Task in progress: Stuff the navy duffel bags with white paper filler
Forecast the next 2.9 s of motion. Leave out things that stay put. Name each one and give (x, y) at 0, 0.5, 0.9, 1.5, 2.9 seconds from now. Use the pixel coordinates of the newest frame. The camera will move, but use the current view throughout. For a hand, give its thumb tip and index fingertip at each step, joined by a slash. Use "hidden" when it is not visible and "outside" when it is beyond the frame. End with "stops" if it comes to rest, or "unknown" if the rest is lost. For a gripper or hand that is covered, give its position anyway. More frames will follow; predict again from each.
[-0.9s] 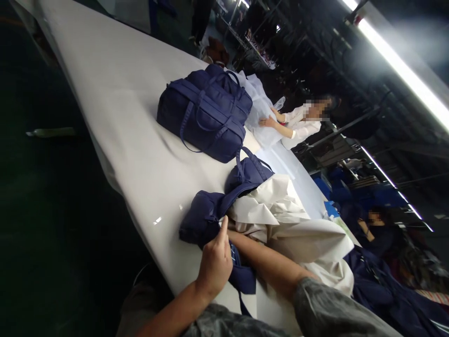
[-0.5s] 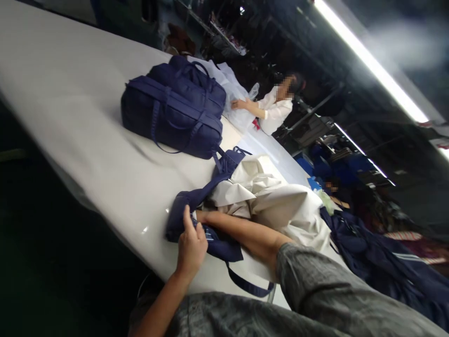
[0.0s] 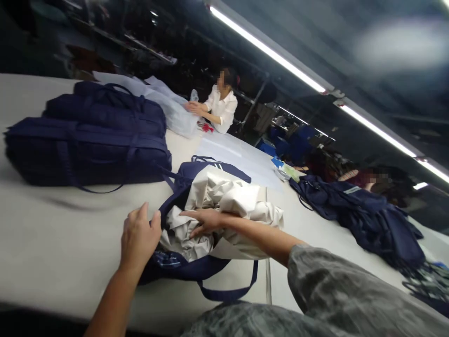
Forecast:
navy duffel bag: (186, 253) (199, 232) (239, 226) (214, 236) (209, 227)
crumpled white paper filler: (223, 212) (238, 233) (245, 252) (221, 225) (213, 209)
left hand: (160, 212)/(151, 204) (243, 208)/(244, 193) (238, 230)/(239, 224) (239, 216)/(236, 204) (232, 226)/(238, 226)
right hand: (190, 237)/(181, 213) (201, 259)/(194, 255) (268, 255)/(269, 237) (245, 221)/(240, 220) (230, 213)/(229, 201)

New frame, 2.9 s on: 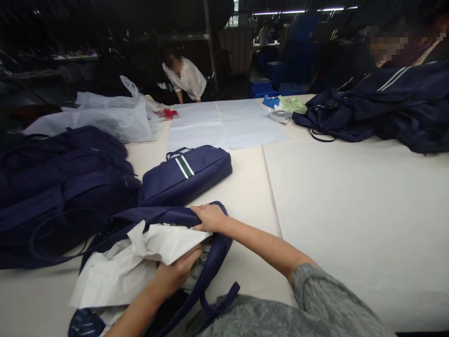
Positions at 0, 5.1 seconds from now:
large white paper sheet: (365, 215) (400, 183)
left hand: (186, 254)/(196, 249) (365, 200)/(350, 196)
right hand: (193, 228)/(192, 209) outside

